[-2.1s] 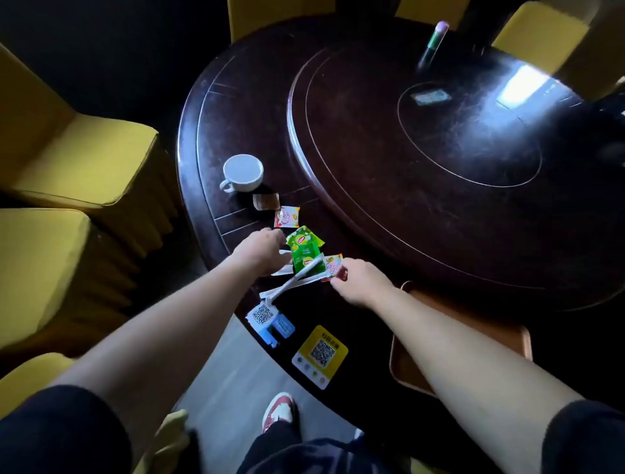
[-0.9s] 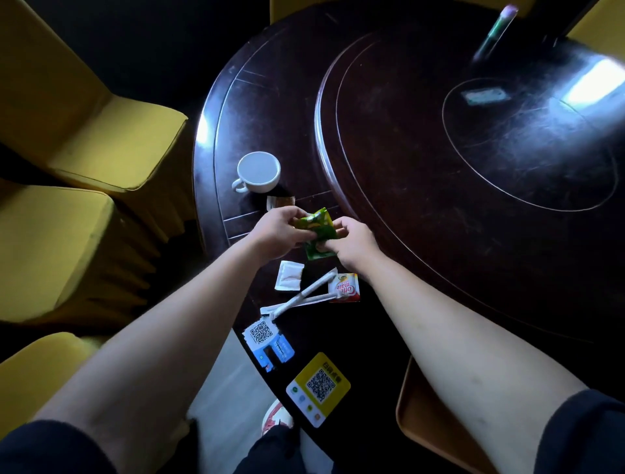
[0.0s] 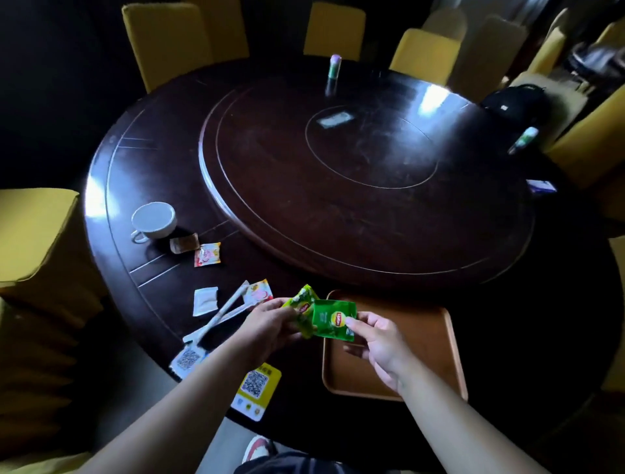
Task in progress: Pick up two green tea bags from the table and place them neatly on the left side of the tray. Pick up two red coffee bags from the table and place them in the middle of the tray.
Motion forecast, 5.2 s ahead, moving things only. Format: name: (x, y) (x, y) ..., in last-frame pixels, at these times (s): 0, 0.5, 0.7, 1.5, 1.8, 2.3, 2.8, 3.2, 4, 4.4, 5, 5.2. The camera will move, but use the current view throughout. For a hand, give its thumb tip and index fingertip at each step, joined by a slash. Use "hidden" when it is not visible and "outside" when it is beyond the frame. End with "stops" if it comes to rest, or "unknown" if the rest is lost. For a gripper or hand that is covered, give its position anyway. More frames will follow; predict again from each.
light green tea bag: (302, 307) (357, 329) (356, 325) (347, 311) stops
dark green tea bag: (334, 320) (399, 339) (388, 330) (377, 320) (373, 315) stops
red Coffee-mate packet: (207, 254) (207, 254) (207, 254) (207, 254) (207, 254) (207, 254) (207, 254) (207, 254) (210, 246) (228, 277) (303, 324) (338, 335)
red Coffee-mate packet: (258, 293) (258, 293) (258, 293) (258, 293) (258, 293) (258, 293) (258, 293) (258, 293) (261, 295) (270, 299) (348, 319) (383, 341)
left hand: (298, 315)/(302, 308) (355, 331)/(354, 317) (352, 325)/(346, 304) (369, 355)/(359, 318) (365, 352)/(360, 318) (359, 344)/(351, 328) (264, 329)/(256, 327) (211, 274)/(196, 275) (213, 249)/(203, 251) (229, 279)/(222, 282) (298, 327)/(300, 325) (335, 339)/(336, 335)
right hand: (346, 322)/(343, 321) (402, 333)/(403, 329) (391, 322)/(392, 317) (382, 338)/(376, 322) (380, 331)/(373, 315) (378, 329)/(376, 316) (318, 326)/(321, 325) (266, 298)/(270, 288) (260, 296)/(268, 286) (272, 293)/(277, 295) (355, 320)/(350, 312) (390, 340)/(388, 330)

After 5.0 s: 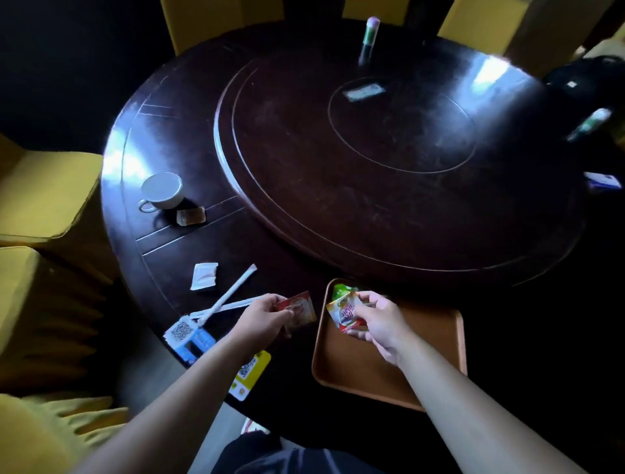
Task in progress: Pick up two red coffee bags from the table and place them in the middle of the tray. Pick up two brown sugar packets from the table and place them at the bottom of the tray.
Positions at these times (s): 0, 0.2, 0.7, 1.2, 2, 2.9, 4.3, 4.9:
red Coffee-mate packet: (297, 310) (333, 326) (346, 339) (348, 339) (346, 333) hidden hidden (344, 332)
red Coffee-mate packet: (345, 311) (380, 338) (384, 351) (378, 349) (376, 341) hidden hidden (380, 341)
brown sugar packet: (191, 216) (191, 216) (191, 216) (191, 216) (191, 216) (191, 216) (198, 251) (338, 351)
brown sugar packet: (204, 276) (204, 276) (204, 276) (204, 276) (204, 276) (204, 276) (224, 280) (387, 352)
left hand: (290, 314)/(292, 311) (327, 330)/(329, 326) (344, 341)/(338, 324) (360, 384)/(360, 349) (358, 382)/(360, 342) (223, 304)/(215, 306) (189, 245)/(188, 245) (349, 341)/(338, 337)
right hand: (352, 313)/(348, 303) (388, 339)/(387, 328) (381, 347)/(376, 337) (382, 366)/(377, 348) (382, 357)/(373, 341) (284, 319)/(290, 313) (238, 275)/(234, 280) (387, 343)/(384, 340)

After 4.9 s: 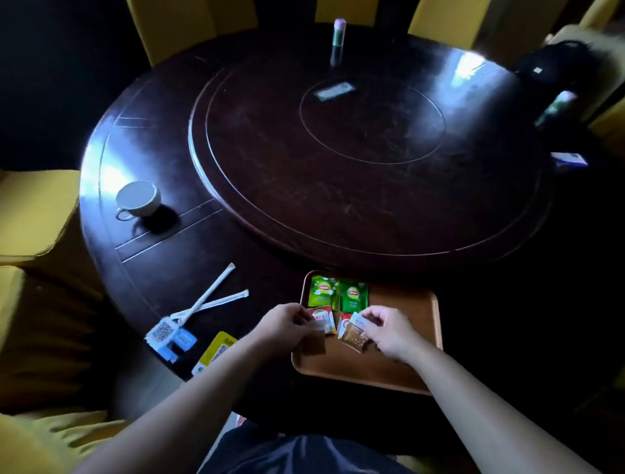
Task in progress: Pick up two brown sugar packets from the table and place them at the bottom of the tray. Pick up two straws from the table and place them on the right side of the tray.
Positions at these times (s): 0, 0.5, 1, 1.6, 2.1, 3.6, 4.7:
brown sugar packet: (312, 337) (322, 354) stops
brown sugar packet: (357, 333) (352, 358) (347, 359) (345, 359) (347, 368) stops
paper-wrapped straw: (206, 294) (206, 294) (206, 294) (206, 294) (206, 294) (230, 288) (388, 336)
paper-wrapped straw: (211, 304) (211, 304) (211, 304) (211, 304) (211, 304) (266, 302) (414, 342)
left hand: (322, 327)/(312, 325) (323, 351)/(321, 333) (325, 380)/(331, 357) (328, 384)/(331, 361) (243, 317)/(239, 315) (228, 299)/(226, 300) (390, 341)/(384, 329)
right hand: (360, 326)/(357, 324) (356, 357)/(351, 338) (352, 368)/(346, 355) (348, 365)/(346, 353) (295, 321)/(298, 319) (271, 312)/(279, 312) (416, 350)/(422, 347)

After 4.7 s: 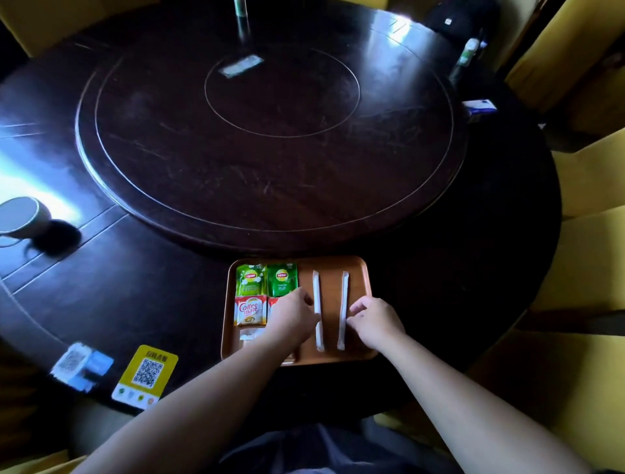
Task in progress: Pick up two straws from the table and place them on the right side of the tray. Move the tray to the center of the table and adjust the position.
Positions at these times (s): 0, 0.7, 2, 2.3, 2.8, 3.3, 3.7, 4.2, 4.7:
light green tea bag: (251, 280) (251, 280) (251, 280) (243, 281) (199, 253) (207, 192) (224, 167) (230, 163) (229, 163)
dark green tea bag: (282, 280) (282, 280) (282, 280) (276, 280) (236, 251) (237, 193) (252, 168) (258, 164) (258, 164)
red Coffee-mate packet: (251, 311) (251, 311) (251, 311) (242, 312) (199, 286) (205, 219) (223, 189) (229, 184) (229, 184)
red Coffee-mate packet: (274, 307) (274, 307) (274, 307) (272, 312) (232, 284) (233, 217) (249, 189) (256, 185) (258, 186)
brown sugar packet: (250, 337) (250, 337) (250, 337) (243, 348) (200, 325) (205, 249) (222, 217) (231, 211) (230, 208)
brown sugar packet: (283, 351) (283, 351) (283, 351) (276, 348) (236, 322) (236, 249) (250, 217) (256, 210) (255, 207)
paper-wrapped straw: (318, 311) (325, 309) (327, 310) (319, 312) (283, 282) (278, 219) (288, 193) (293, 186) (293, 186)
paper-wrapped straw: (343, 311) (346, 308) (347, 308) (340, 311) (306, 279) (299, 219) (307, 192) (311, 185) (310, 185)
brown tray: (299, 312) (299, 312) (301, 310) (293, 312) (252, 281) (251, 217) (264, 189) (270, 182) (271, 183)
left hand: (319, 315)/(312, 305) (330, 332)/(329, 292) (231, 307)/(227, 300) (222, 308)/(218, 302) (171, 286)/(170, 277) (178, 208)/(179, 208) (201, 178)/(202, 178) (211, 175)/(213, 172) (187, 214)/(184, 213)
right hand: (346, 319)/(351, 314) (346, 324)/(343, 296) (368, 302)/(375, 286) (365, 307)/(363, 298) (330, 275)/(328, 265) (317, 215)/(319, 205) (323, 189)/(322, 190) (320, 183)/(326, 179) (284, 209)/(298, 202)

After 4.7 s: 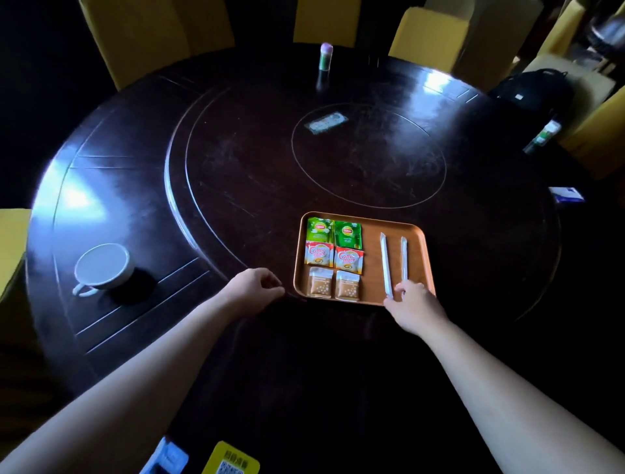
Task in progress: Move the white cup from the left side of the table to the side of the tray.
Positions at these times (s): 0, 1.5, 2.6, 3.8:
white cup: (104, 268) (115, 264) (274, 229) (279, 231)
left hand: (283, 292)/(279, 289) (93, 280)/(91, 290) (256, 238)/(252, 245) (286, 249)/(268, 210)
right hand: (385, 298)/(396, 290) (227, 315)/(221, 275) (287, 335)/(289, 298) (285, 343)/(290, 303)

